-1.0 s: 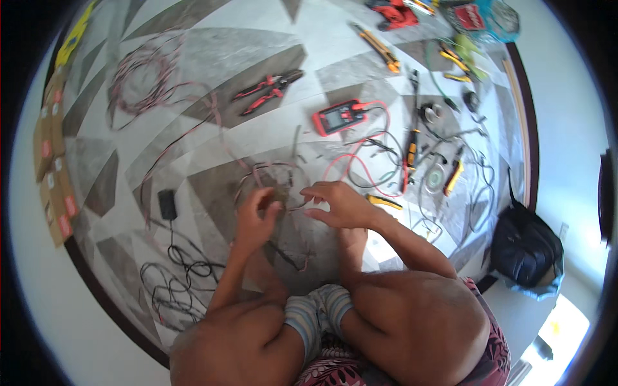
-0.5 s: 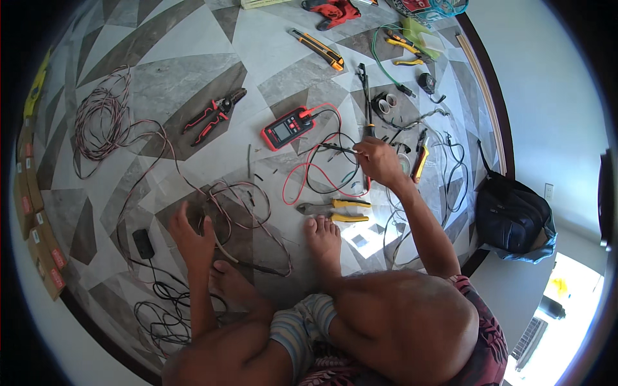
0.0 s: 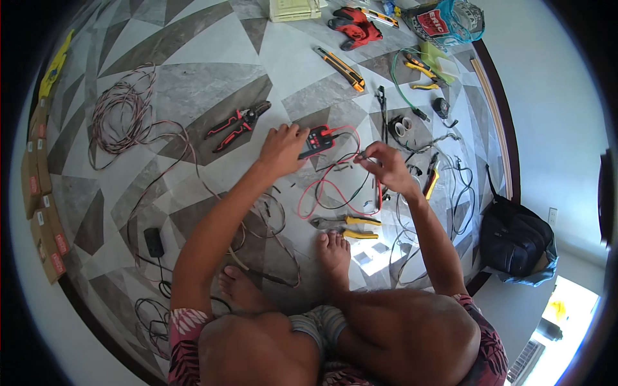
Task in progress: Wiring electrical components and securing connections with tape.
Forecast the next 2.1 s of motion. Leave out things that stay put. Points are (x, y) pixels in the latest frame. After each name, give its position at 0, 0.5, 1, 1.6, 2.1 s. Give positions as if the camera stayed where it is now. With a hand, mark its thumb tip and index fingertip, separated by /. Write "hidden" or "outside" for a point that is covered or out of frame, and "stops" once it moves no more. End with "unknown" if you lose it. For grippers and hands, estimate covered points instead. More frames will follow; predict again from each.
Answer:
red and black multimeter: (311, 143) (367, 126) (315, 44) (165, 34) hidden
black test lead with probe: (361, 156) (466, 167) (375, 208) (441, 169) (283, 241)
red test lead with probe: (330, 183) (357, 183) (362, 193) (327, 144) hidden
left hand: (300, 158)/(304, 128) (325, 119)/(382, 104) outside (117, 25)/outside unknown
right hand: (361, 170)/(365, 164) (453, 166)/(449, 165) (368, 241)/(352, 229) (428, 167)/(424, 167) (333, 175)/(337, 149)

